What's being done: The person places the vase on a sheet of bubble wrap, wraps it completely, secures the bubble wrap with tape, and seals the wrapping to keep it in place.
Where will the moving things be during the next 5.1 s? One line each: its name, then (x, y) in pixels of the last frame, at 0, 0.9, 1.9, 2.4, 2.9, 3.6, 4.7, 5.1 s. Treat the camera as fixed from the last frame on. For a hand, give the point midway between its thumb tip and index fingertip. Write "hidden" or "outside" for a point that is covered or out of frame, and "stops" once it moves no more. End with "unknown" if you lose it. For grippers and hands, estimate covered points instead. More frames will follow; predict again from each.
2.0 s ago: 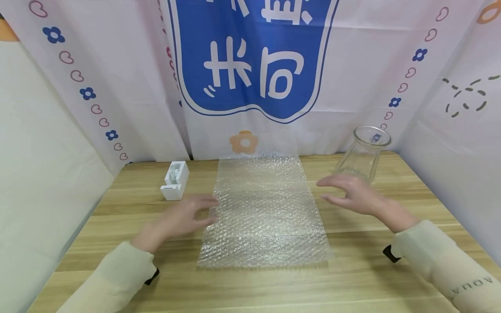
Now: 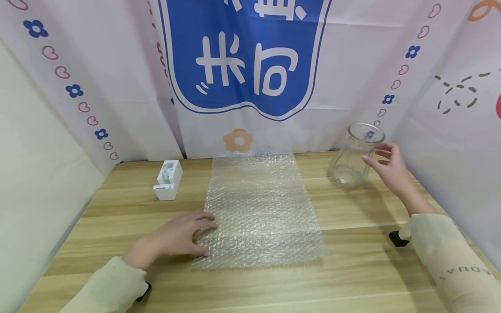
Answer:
clear glass vase: (355, 156) (355, 156) (354, 156) (352, 157) (344, 162) (340, 172) (320, 184) (307, 190)
right hand: (365, 149) (350, 147) (348, 148) (347, 148) (333, 155) (325, 165) (304, 180) (290, 186)

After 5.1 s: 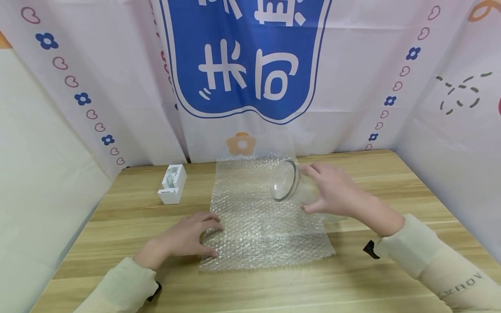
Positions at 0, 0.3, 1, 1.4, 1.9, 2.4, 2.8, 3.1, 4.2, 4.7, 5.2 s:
clear glass vase: (308, 192) (298, 197) (286, 205) (280, 209) (278, 211) (277, 212) (276, 212) (273, 212) (269, 222) (268, 224) (265, 224)
left hand: (214, 240) (214, 240) (216, 231) (225, 218) (233, 205) (241, 210) (239, 209) (236, 209) (230, 218) (230, 224) (228, 226)
right hand: (292, 188) (282, 193) (267, 204) (261, 211) (255, 216) (252, 218) (252, 217) (262, 212) (286, 213) (284, 216) (282, 217)

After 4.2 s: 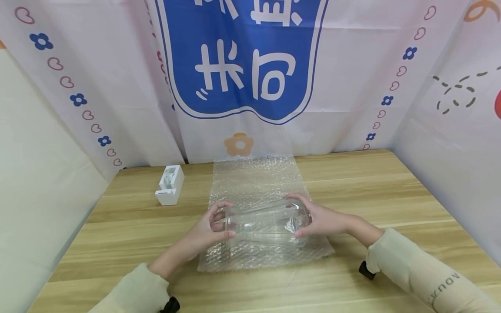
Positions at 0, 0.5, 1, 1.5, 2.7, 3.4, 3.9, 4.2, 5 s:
left hand: (228, 219) (228, 225) (225, 227) (224, 227) (247, 239) (246, 240) (242, 242) (239, 235) (242, 231)
right hand: (283, 213) (281, 217) (279, 217) (278, 217) (278, 216) (282, 241) (284, 237) (286, 230) (278, 231)

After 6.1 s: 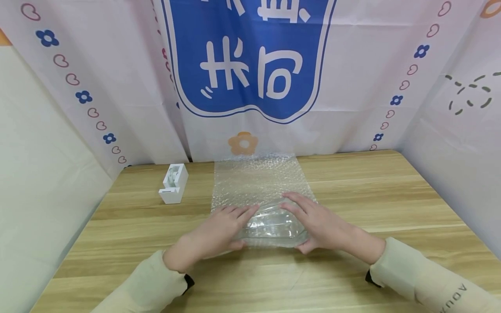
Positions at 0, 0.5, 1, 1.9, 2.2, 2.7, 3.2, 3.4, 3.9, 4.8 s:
left hand: (247, 224) (248, 224) (247, 226) (247, 224) (245, 224) (245, 218) (248, 212) (250, 210) (255, 216) (254, 218)
right hand: (281, 226) (282, 225) (283, 228) (284, 228) (284, 226) (283, 220) (283, 217) (283, 215) (282, 210) (281, 207)

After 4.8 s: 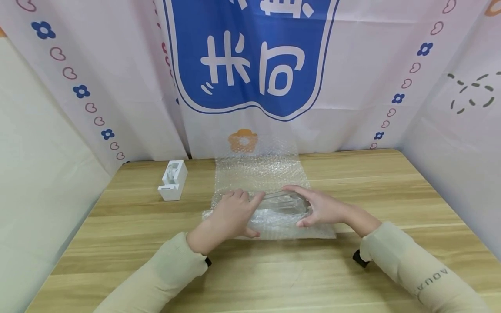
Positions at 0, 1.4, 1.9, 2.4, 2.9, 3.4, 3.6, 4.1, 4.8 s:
left hand: (254, 216) (254, 212) (254, 211) (253, 211) (253, 211) (253, 212) (254, 211) (257, 209) (258, 200)
right hand: (282, 205) (274, 218) (274, 210) (273, 210) (273, 211) (274, 211) (273, 210) (274, 209) (276, 206)

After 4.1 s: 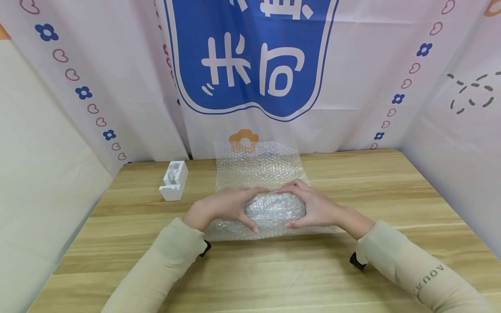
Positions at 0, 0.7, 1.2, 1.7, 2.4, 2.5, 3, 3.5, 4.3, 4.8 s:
left hand: (257, 208) (258, 200) (258, 199) (258, 198) (256, 191) (255, 190) (243, 199) (250, 211) (239, 202) (242, 204)
right hand: (274, 208) (276, 206) (281, 208) (282, 215) (281, 210) (281, 210) (281, 208) (280, 204) (281, 201) (281, 200)

